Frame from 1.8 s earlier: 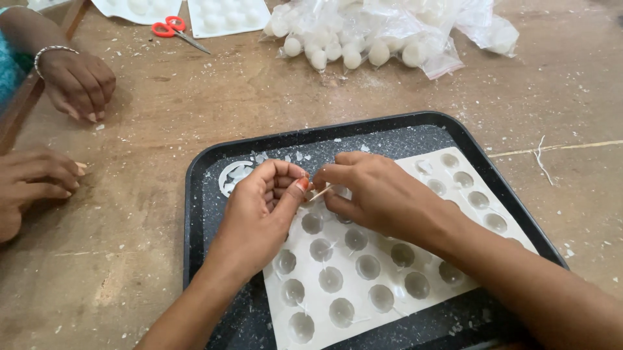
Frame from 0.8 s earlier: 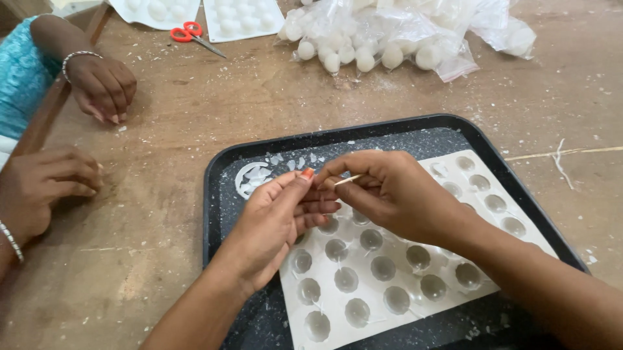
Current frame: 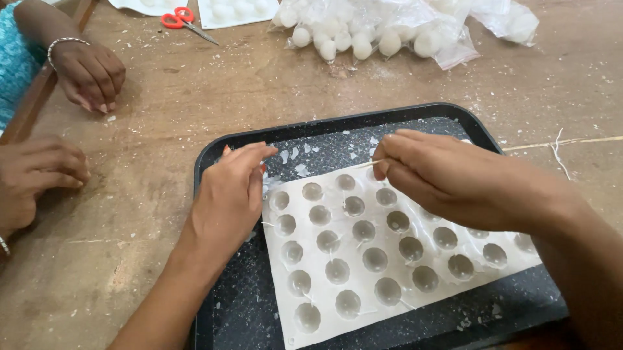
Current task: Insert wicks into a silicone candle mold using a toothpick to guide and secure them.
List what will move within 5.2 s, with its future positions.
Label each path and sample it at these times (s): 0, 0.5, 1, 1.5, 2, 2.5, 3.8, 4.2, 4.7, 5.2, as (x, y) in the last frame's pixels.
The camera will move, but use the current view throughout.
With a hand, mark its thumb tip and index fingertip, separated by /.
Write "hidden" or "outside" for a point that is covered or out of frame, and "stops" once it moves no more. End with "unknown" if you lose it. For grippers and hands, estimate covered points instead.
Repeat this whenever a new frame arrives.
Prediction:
wooden toothpick: (370, 163) (349, 218) (346, 208) (353, 273) (352, 302) (359, 317) (341, 303) (335, 299) (342, 294) (333, 276)
left hand: (260, 164)/(271, 148) (322, 210)/(326, 197) (328, 242)/(332, 235) (314, 287)/(326, 242) (283, 221)/(257, 192) (292, 215)/(273, 175) (302, 278)/(265, 181) (300, 275)/(258, 180) (300, 282)/(264, 190) (280, 285)/(262, 187)
right hand: (377, 174)/(384, 174) (357, 248)/(355, 229) (356, 232)/(353, 217) (382, 293)/(369, 273) (365, 325)/(375, 324) (374, 339)/(389, 347) (355, 320)/(375, 334) (347, 317)/(369, 333) (351, 313)/(367, 319) (345, 297)/(361, 305)

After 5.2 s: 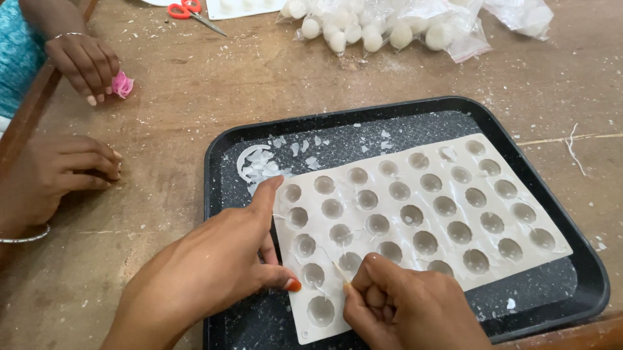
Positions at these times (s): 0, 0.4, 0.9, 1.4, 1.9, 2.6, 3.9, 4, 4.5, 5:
wooden toothpick: (341, 272) (337, 266) (408, 254) (396, 259) (406, 252) (403, 253) (397, 270) (398, 270) (397, 270) (356, 235)
left hand: (289, 282)/(269, 182) (340, 309)/(353, 216) (342, 277)/(342, 248) (280, 190)/(277, 188) (365, 277)/(353, 248) (276, 203)/(272, 180) (270, 209)/(278, 200) (261, 195)/(269, 182) (309, 246)/(305, 220) (280, 188)/(283, 172)
right hand: (353, 294)/(369, 302) (353, 289)/(363, 286) (431, 287)/(438, 279) (415, 287)/(423, 282) (428, 277)/(425, 263) (429, 277)/(425, 267) (421, 294)/(419, 285) (420, 294)/(418, 284) (418, 295)/(419, 285) (378, 252)/(379, 241)

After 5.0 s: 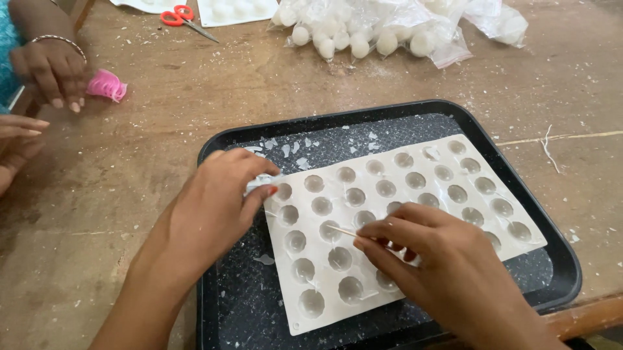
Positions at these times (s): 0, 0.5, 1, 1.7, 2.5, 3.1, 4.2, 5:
wooden toothpick: (344, 231) (330, 222) (316, 220) (310, 218) (303, 209) (324, 193) (324, 211) (329, 233)
left hand: (270, 187)/(272, 171) (293, 219)/(297, 192) (293, 219)/(294, 193) (290, 216)/(295, 194) (290, 220)/(286, 183) (325, 238)/(301, 182) (268, 171)/(267, 160) (302, 211)/(302, 194)
right hand: (364, 248)/(365, 237) (341, 240)/(350, 239) (325, 233)/(338, 231) (320, 230)/(338, 235) (313, 219)/(322, 219) (335, 204)/(336, 193) (342, 224)/(337, 211) (344, 253)/(347, 247)

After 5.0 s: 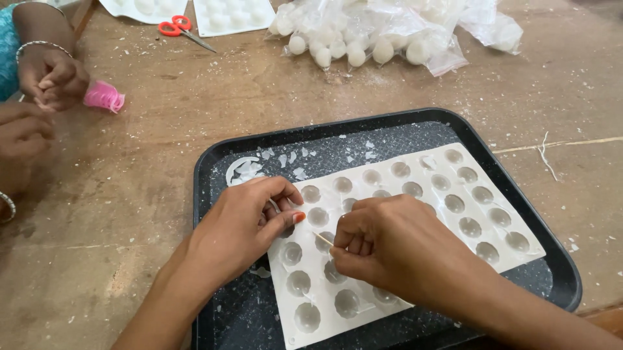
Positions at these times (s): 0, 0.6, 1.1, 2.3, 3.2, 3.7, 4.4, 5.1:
wooden toothpick: (324, 240) (310, 223) (329, 200) (361, 165) (372, 154) (366, 155) (353, 247) (348, 212)
left hand: (297, 218)/(297, 201) (310, 240)/(309, 201) (265, 188)/(264, 183) (300, 204)/(280, 157) (333, 241)/(316, 182) (332, 237)/(316, 192) (336, 267)/(343, 234) (327, 246)/(327, 222)
right hand: (339, 260)/(342, 253) (323, 239)/(325, 232) (344, 218)/(344, 207) (367, 181)/(379, 179) (387, 171)/(390, 168) (381, 174)/(387, 172) (373, 258)/(373, 246) (365, 226)/(364, 213)

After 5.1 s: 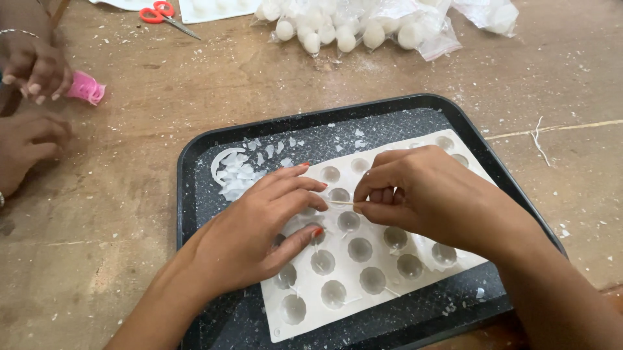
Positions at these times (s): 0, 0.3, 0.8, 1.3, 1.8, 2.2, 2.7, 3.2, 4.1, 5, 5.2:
wooden toothpick: (341, 202) (345, 220) (353, 195) (353, 192) (359, 184) (359, 183) (396, 221) (387, 219) (382, 223) (404, 222) (415, 225)
left hand: (319, 237)/(319, 213) (309, 225)/(315, 209) (322, 232)/(325, 216) (321, 227)/(321, 213) (316, 231)/(322, 213) (308, 226)/(317, 219) (234, 177)/(231, 168) (285, 182)/(279, 165) (358, 237)/(355, 219) (239, 178)/(232, 181) (211, 187)/(230, 178)
right hand: (358, 216)/(357, 203) (366, 230)/(359, 216) (367, 208)/(369, 193) (369, 206)/(369, 190) (374, 198)/(376, 185) (376, 198)/(376, 186) (417, 230)/(419, 222) (414, 229)/(424, 233) (403, 231)/(405, 226) (419, 232)/(417, 211) (442, 253)/(440, 240)

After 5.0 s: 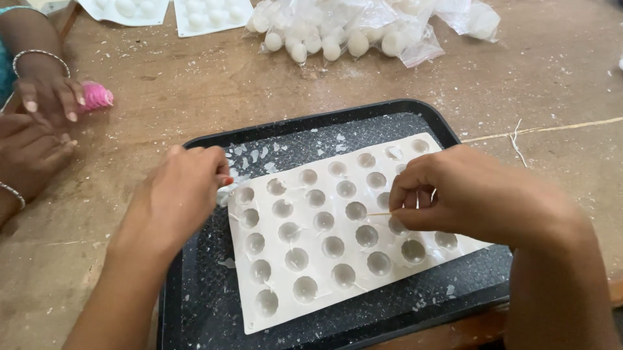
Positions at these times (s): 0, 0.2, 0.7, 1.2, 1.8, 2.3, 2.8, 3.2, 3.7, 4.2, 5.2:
wooden toothpick: (381, 214) (393, 218) (430, 291) (425, 280) (413, 267) (436, 262) (458, 264) (445, 265) (430, 243) (423, 237) (432, 243)
left hand: (224, 174)/(218, 177) (197, 182)/(216, 174) (392, 290)/(394, 251) (404, 289)/(389, 255) (407, 278)/(404, 237) (321, 197)/(325, 184) (242, 170)/(237, 157) (340, 248)/(361, 222) (365, 265)/(386, 235) (368, 264)/(387, 240) (398, 223)/(400, 226)
right hand: (393, 223)/(394, 204) (418, 243)/(417, 232) (454, 325)/(454, 316) (446, 308)/(451, 301) (423, 286)/(428, 274) (456, 288)/(456, 278) (482, 295)/(481, 283) (459, 294)/(463, 282) (440, 264)/(447, 259) (434, 256)/(439, 248) (451, 269)/(453, 261)

